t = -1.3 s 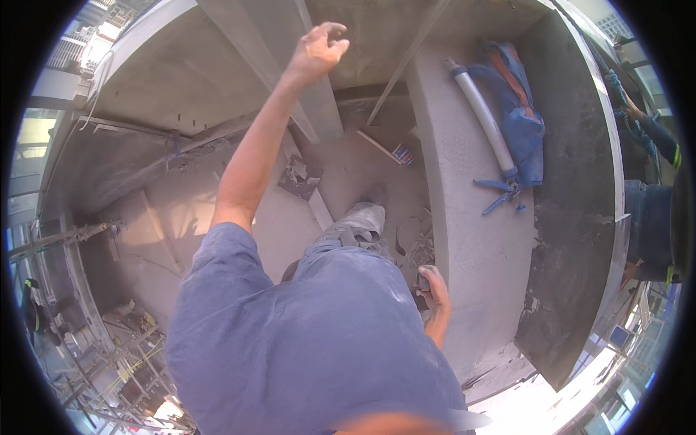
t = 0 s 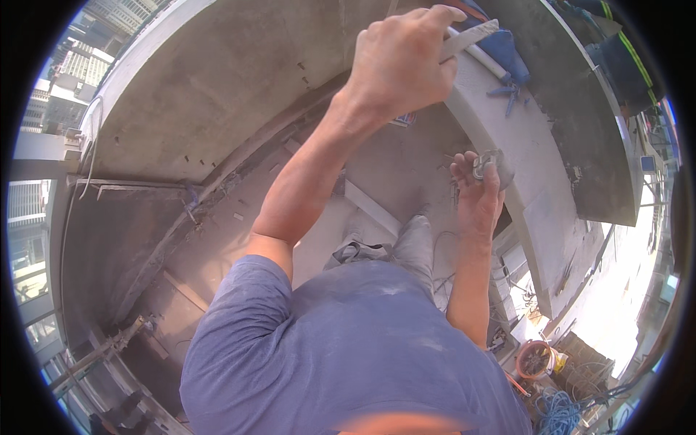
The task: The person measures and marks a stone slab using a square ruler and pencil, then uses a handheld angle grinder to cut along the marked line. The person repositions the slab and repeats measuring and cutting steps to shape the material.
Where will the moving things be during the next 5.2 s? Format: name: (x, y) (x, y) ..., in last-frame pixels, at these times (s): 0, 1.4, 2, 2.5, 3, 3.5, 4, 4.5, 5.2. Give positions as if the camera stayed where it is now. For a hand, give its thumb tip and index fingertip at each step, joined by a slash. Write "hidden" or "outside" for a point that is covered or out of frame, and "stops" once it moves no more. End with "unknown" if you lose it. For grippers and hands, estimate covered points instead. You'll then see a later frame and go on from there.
long dark granite slab: (462, 41) (426, 230) (429, 237) (443, 252) (500, 239) (528, 258) (532, 251) (520, 224) (508, 243)
tape measure: (492, 170) (512, 297) (507, 307) (520, 351) (541, 352) (547, 339) (549, 316) (552, 311) (567, 292)
left hand: (450, 61)/(453, 18) (378, 216)/(369, 219) (362, 183)/(366, 190) (396, 216)/(396, 217) (500, 220)/(473, 219) (498, 197)/(489, 198) (485, 187)/(472, 186) (480, 209)/(488, 189) (477, 207)/(475, 190)
right hand: (494, 166)/(484, 153) (507, 289)/(503, 290) (506, 297)/(509, 316) (518, 343)/(518, 355) (544, 343)/(539, 352) (548, 331)/(545, 337) (551, 308)/(547, 318) (552, 303)/(549, 313) (564, 285)/(568, 294)

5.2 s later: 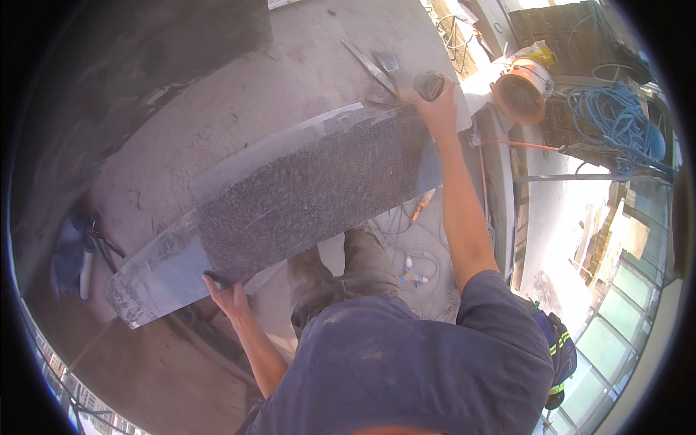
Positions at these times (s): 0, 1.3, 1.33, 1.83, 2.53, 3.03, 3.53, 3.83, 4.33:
long dark granite slab: (285, 204) (308, 194) (308, 194) (293, 192) (298, 182) stops
tape measure: (430, 86) (367, 31) stops
metal square ruler: (281, 3) (281, 3) (281, 3) (281, 3) (284, 8) (497, 115) (399, 170) (414, 164) (417, 158)
small dark pencil: hidden hidden hidden (429, 107) hidden hidden hidden hidden (421, 183)
left hand: (227, 274)/(210, 268) (222, 275)/(229, 266) (222, 274)/(229, 265) (226, 266)/(227, 257) (316, 261)/(320, 256) (323, 205)/(322, 199) (355, 148)/(340, 126) (393, 138)/(378, 106) (386, 133)/(363, 98)
right hand: (409, 90)/(436, 76) (428, 158)/(420, 176) (428, 156)/(420, 173) (414, 107)/(421, 108) (295, 8)/(295, 2) (456, 113)/(459, 90) (389, 220)/(383, 203) (410, 188)/(399, 186) (416, 173)/(403, 172)

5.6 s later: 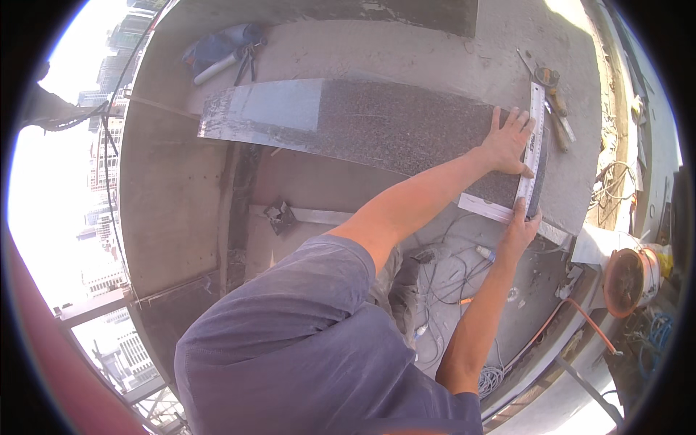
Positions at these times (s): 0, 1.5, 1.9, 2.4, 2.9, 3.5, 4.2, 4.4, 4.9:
metal square ruler: (532, 169) (522, 181) stops
light gray rectangular tile: hidden hidden hidden hidden (523, 163) (523, 163) (518, 149) (519, 140) (535, 159)
small dark pencil: hidden hidden hidden hidden hidden (472, 301) (479, 249) stops
left hand: (528, 176)/(529, 118) (304, 304)/(307, 304) (262, 293)/(266, 293) (264, 268)/(268, 266) (309, 247)/(313, 244) (466, 209)/(463, 204) (501, 154)/(493, 148) (503, 146)/(494, 145) (525, 165)/(522, 162)
right hand: (520, 199)/(533, 201) (484, 259)/(480, 252) (347, 308)/(355, 306) (344, 337)/(346, 336) (375, 340)/(375, 336) (477, 305)/(476, 299) (483, 256)/(480, 252) stops

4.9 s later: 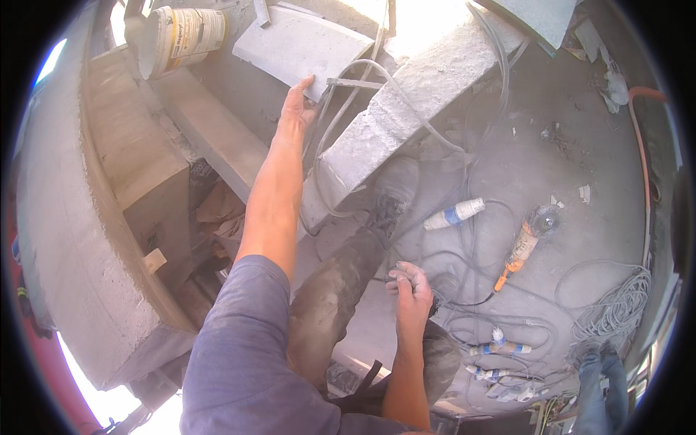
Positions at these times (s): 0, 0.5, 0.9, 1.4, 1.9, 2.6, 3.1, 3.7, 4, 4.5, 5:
long dark granite slab: (201, 217) (201, 217) (201, 217) (201, 217) (201, 217) (201, 217) (201, 217) (229, 269) (222, 286) (210, 300) (218, 296)
light gray rectangular tile: (301, 49) (290, 39) (261, 11) outside outside (264, 418) (229, 415) (215, 391) (210, 387) (195, 372) (180, 371)
small dark pencil: (384, 281) hidden hidden hidden (346, 388) hidden hidden hidden hidden hidden hidden
left hand: (309, 72)/(311, 72) (299, 52)/(298, 59) (305, 33)/(309, 40) (328, 321)/(330, 313) (346, 394)/(354, 391) (283, 396)/(291, 387) (253, 400)/(254, 394) (240, 390)/(243, 383) (235, 387)/(238, 379) (217, 367)/(218, 357) (204, 365)/(205, 355)
right hand: (402, 278)/(401, 264) (379, 269)/(391, 250) (341, 73)/(351, 45) outside outside (272, 429)/(269, 422) (225, 401)/(219, 389) (208, 358)/(208, 356) (202, 365)/(202, 364) (201, 375)/(201, 374) (206, 367)/(206, 366)

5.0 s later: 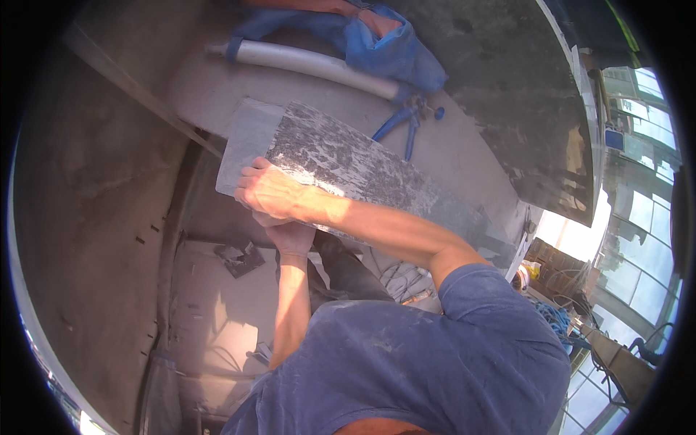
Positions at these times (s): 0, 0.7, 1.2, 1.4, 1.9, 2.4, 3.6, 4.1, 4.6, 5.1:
long dark granite slab: (391, 194) (386, 195) (380, 197) (386, 202) (416, 165) stops
metal square ruler: (522, 248) (522, 248) (522, 248) (522, 248) (522, 248) (522, 248) (498, 265) (501, 269) stops
light gray rectangular tile: (248, 144) (249, 137) (277, 135) (289, 147) (294, 189) hidden hidden hidden hidden hidden
small dark pencil: hidden hidden hidden hidden (397, 335) (427, 336) (489, 282) hidden hidden hidden
left hand: (280, 205)/(280, 186) (275, 201)/(277, 182) (262, 197)/(277, 184) (260, 196)/(273, 187) (354, 281)/(358, 277) (416, 304)/(412, 299) (495, 263)/(507, 244) (496, 267)/(508, 246) (498, 270)/(510, 251) (498, 271)/(510, 253)
right hand: (256, 208)/(254, 201) (256, 202)/(255, 199) (246, 206)/(242, 196) (288, 234)/(290, 221) (396, 332)/(389, 333) (429, 333)/(424, 330) (493, 280)/(487, 278) (493, 282)/(488, 280) (524, 240)/(530, 235) (525, 231)/(528, 223)

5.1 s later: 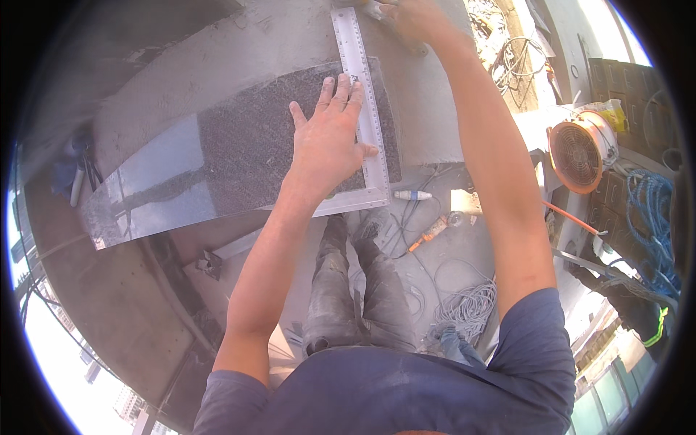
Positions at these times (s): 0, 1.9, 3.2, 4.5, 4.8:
metal square ruler: (370, 136) (378, 156) (376, 153) (380, 158) (380, 151)
long-bladed utility knife: (375, 11) (394, 104) (433, 207) (413, 271) (407, 129)
right hand: (379, 11)/outside (399, 147)/(408, 104) (451, 251)/(443, 202) (433, 271)/(421, 234) (424, 164)/(417, 122)

